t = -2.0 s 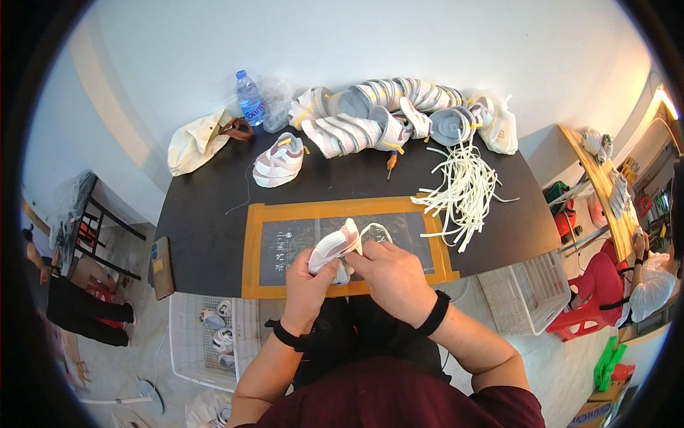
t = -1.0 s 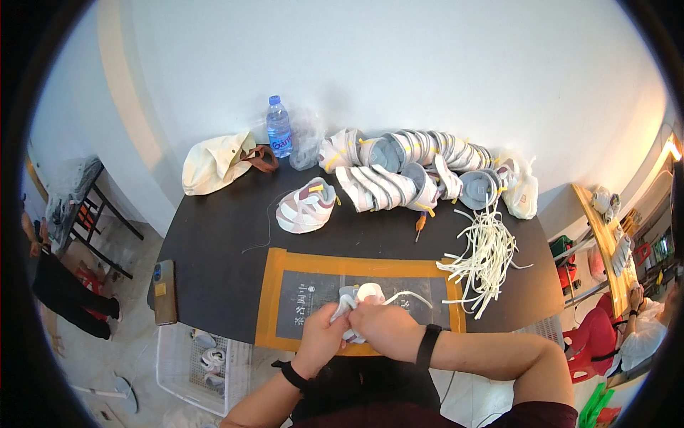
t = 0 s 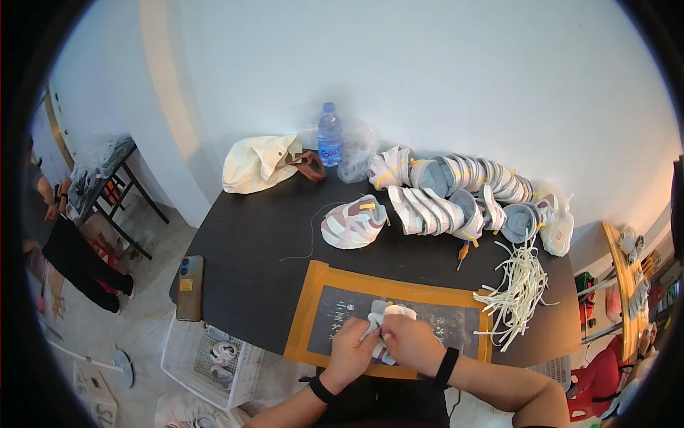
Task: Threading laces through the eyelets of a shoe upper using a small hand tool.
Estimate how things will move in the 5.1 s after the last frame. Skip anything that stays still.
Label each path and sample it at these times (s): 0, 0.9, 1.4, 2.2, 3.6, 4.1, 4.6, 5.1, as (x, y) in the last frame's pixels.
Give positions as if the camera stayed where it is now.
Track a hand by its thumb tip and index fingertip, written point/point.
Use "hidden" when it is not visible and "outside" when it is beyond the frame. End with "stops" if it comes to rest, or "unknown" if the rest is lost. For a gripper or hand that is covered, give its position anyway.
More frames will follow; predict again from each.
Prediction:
white and pink shoe upper: (387, 325) (387, 324) (400, 373) (395, 385) (379, 366) (376, 370) (372, 374) (374, 365)
white shoelace: (426, 326) (393, 327) (405, 409) hidden (377, 394) (376, 394) (386, 394) (372, 399)
green-handled lacing tool: hidden (407, 334) (411, 358) (416, 399) (432, 389) (412, 388) (438, 382) (388, 411)
left hand: (377, 332)/(372, 330) (373, 323)/(375, 322) (379, 391)/(397, 386) (378, 403)/(393, 411) (361, 370)/(370, 362) (367, 379)/(374, 373) (351, 371)/(361, 359) (359, 371)/(365, 357)
right hand: (384, 339)/(386, 335) (420, 348)/(419, 339) (417, 385)/(403, 375) (418, 401)/(415, 394) (413, 385)/(409, 371) (395, 390)/(394, 382) (422, 394)/(422, 388) (397, 415)/(392, 406)

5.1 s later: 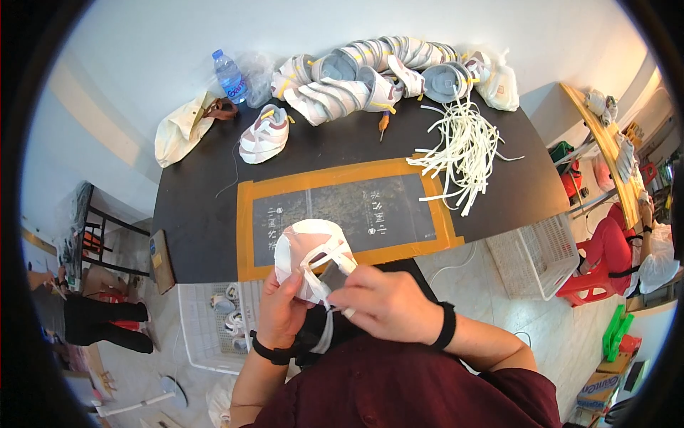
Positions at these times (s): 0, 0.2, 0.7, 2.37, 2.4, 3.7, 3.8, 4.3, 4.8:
white and pink shoe upper: (313, 261) (315, 262) (324, 264) (310, 267) (310, 267) (282, 246) (293, 250) (310, 268) (310, 258)
white shoelace: (325, 300) (296, 280) (305, 277) (304, 277) (303, 277) (300, 235) (310, 244) (339, 255) (315, 254)
green-handled lacing tool: (336, 307) (347, 281) (330, 278) (404, 231) (400, 245) (381, 250) (375, 255) (357, 261) (360, 250)
left hand: (297, 270)/(303, 255) (297, 272)/(304, 255) (318, 280)/(324, 257) (296, 280)/(293, 255) (298, 276)/(294, 255) (274, 264)/(281, 244) (283, 267)/(287, 248) (306, 275)/(308, 244) (307, 267)/(309, 239)
right hand: (351, 311)/(336, 300) (348, 294)/(335, 279) (345, 279)/(336, 269) (370, 239)/(374, 236) (369, 243)/(374, 237) (361, 253)/(350, 250) (351, 254)/(342, 246) (339, 268)/(324, 260) (333, 253)/(328, 255)

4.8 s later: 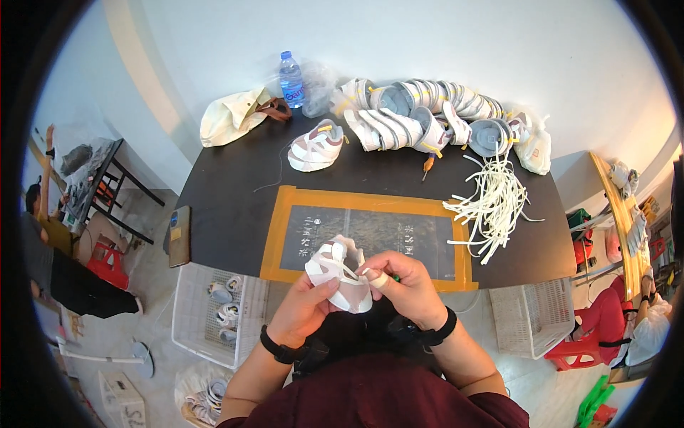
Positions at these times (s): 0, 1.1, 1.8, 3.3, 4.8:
white and pink shoe upper: (340, 274) (331, 253) (327, 255) (329, 243) (341, 229)
white shoelace: (348, 272) (344, 266) (338, 266) (345, 251) hidden
green-handled lacing tool: (391, 277) (378, 271) (372, 273) (356, 266) hidden
left hand: (337, 282)/(342, 256) (341, 276)/(337, 249) (335, 278)/(329, 251) (337, 260)/(333, 240) (338, 255)/(335, 254)
right hand: (367, 274)/(360, 275) (352, 269)/(353, 267) (347, 272)/(348, 271) (367, 276)/(356, 260) (350, 257)/(350, 250)

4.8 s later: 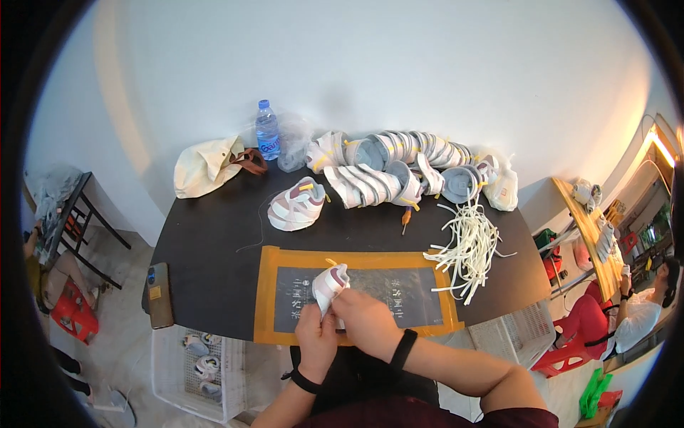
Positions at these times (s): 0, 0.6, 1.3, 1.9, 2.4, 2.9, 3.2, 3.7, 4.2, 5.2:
white and pink shoe upper: (330, 287) (337, 289) (335, 290) (336, 286) (340, 289) (333, 295) (338, 324) (340, 332) (338, 334) (336, 337)
white shoelace: hidden hidden hidden hidden hidden (348, 308) (336, 327) (345, 324) (362, 311) (342, 326)
green-handled lacing tool: hidden hidden hidden hidden hidden (378, 329) (383, 300) (366, 324) (396, 292) (356, 329)
left hand: (330, 313)/(327, 312) (333, 315)/(332, 311) (337, 307)/(330, 308) (335, 311)/(333, 312) (337, 317)/(336, 316) (329, 307)/(331, 298) (323, 329)/(327, 303) (335, 332)/(332, 310) (330, 335)/(329, 312) (323, 337)/(323, 321)
right hand: (343, 313)/(341, 306) (345, 309)/(344, 301) (346, 311)/(347, 309) (343, 310)/(345, 307) (343, 311)/(343, 306) (356, 335)/(355, 323) (360, 303)/(356, 301) (351, 331)/(351, 329) (389, 291)/(392, 287) (343, 337)/(336, 330)

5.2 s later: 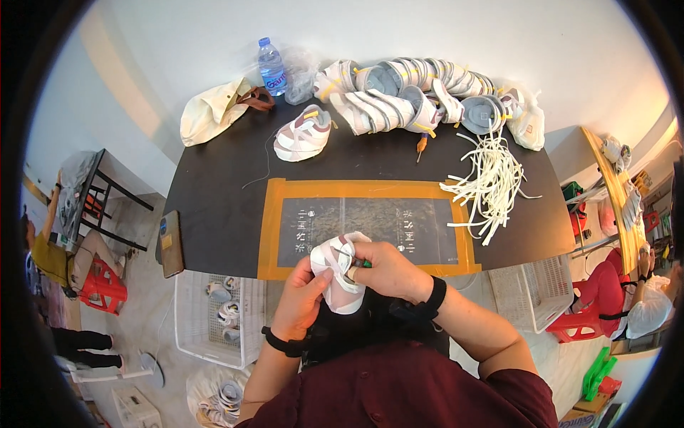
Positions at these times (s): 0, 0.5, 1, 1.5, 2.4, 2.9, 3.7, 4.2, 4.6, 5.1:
white and pink shoe upper: (341, 272) (338, 273) (335, 272) (321, 278) (341, 243) (341, 241) (351, 243) (343, 247) (342, 247) (351, 253)
white shoelace: (347, 260) (344, 265) (340, 275) (336, 277) (346, 232) (349, 236) (361, 248) (357, 244) (356, 241) (357, 252)
green-handled lacing tool: (362, 263) (358, 267) (366, 255) (408, 251) (382, 261) (368, 271) (384, 269) (381, 270) (369, 272) (363, 262)
left hand: (327, 271)/(329, 254) (327, 273)/(329, 256) (324, 271)/(328, 255) (301, 260)/(317, 242) (331, 270)/(327, 265) (337, 268)/(337, 256) (341, 269)/(341, 250) (343, 273)/(344, 259) (343, 270)/(345, 256) (354, 281)/(353, 261)
right hand: (348, 272)/(341, 264) (345, 277)/(337, 262) (349, 265)/(340, 256) (388, 258)/(375, 246) (368, 265)/(369, 252) (357, 276)/(351, 253) (366, 276)/(363, 256) (367, 268)/(367, 256) (366, 272)/(367, 257) (377, 271)/(369, 261)

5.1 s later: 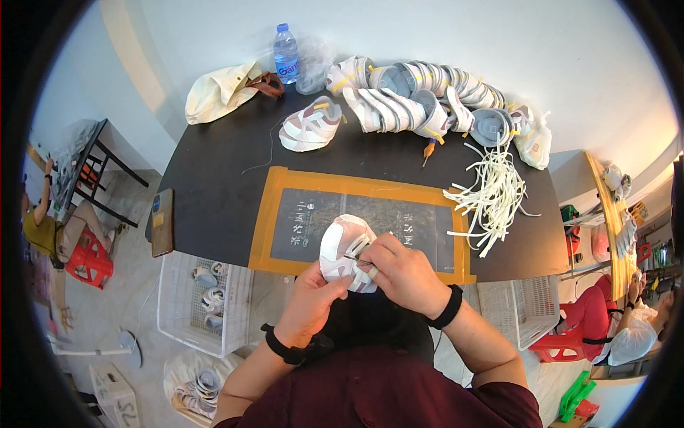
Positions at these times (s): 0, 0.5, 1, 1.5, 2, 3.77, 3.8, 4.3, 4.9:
white and pink shoe upper: (347, 251) (353, 249) (356, 254) (354, 259) (353, 257) (359, 250) (360, 250) (363, 243) (359, 239)
white shoelace: (354, 250) (364, 253) (372, 256) (370, 259) (368, 259) (376, 254) (377, 253) (379, 244) hidden
green-handled lacing tool: (359, 261) (369, 268) (389, 280) (393, 278) (392, 276) hidden hidden hidden hidden
left hand: (348, 280)/(348, 259) (357, 285)/(353, 257) (357, 286)/(355, 263) (353, 286)/(355, 268) (355, 282)/(355, 262) (350, 276)/(351, 271) (350, 274)/(352, 270) (351, 270)/(351, 269) (352, 263)/(353, 263)
right hand: (372, 272)/(366, 261) (369, 273)/(370, 267) (363, 277)/(362, 274) (375, 270)/(375, 269) (374, 269)/(373, 267) (372, 287)/(368, 279) (370, 288)/(365, 280) (364, 280)/(361, 268) (360, 267)/(359, 259)

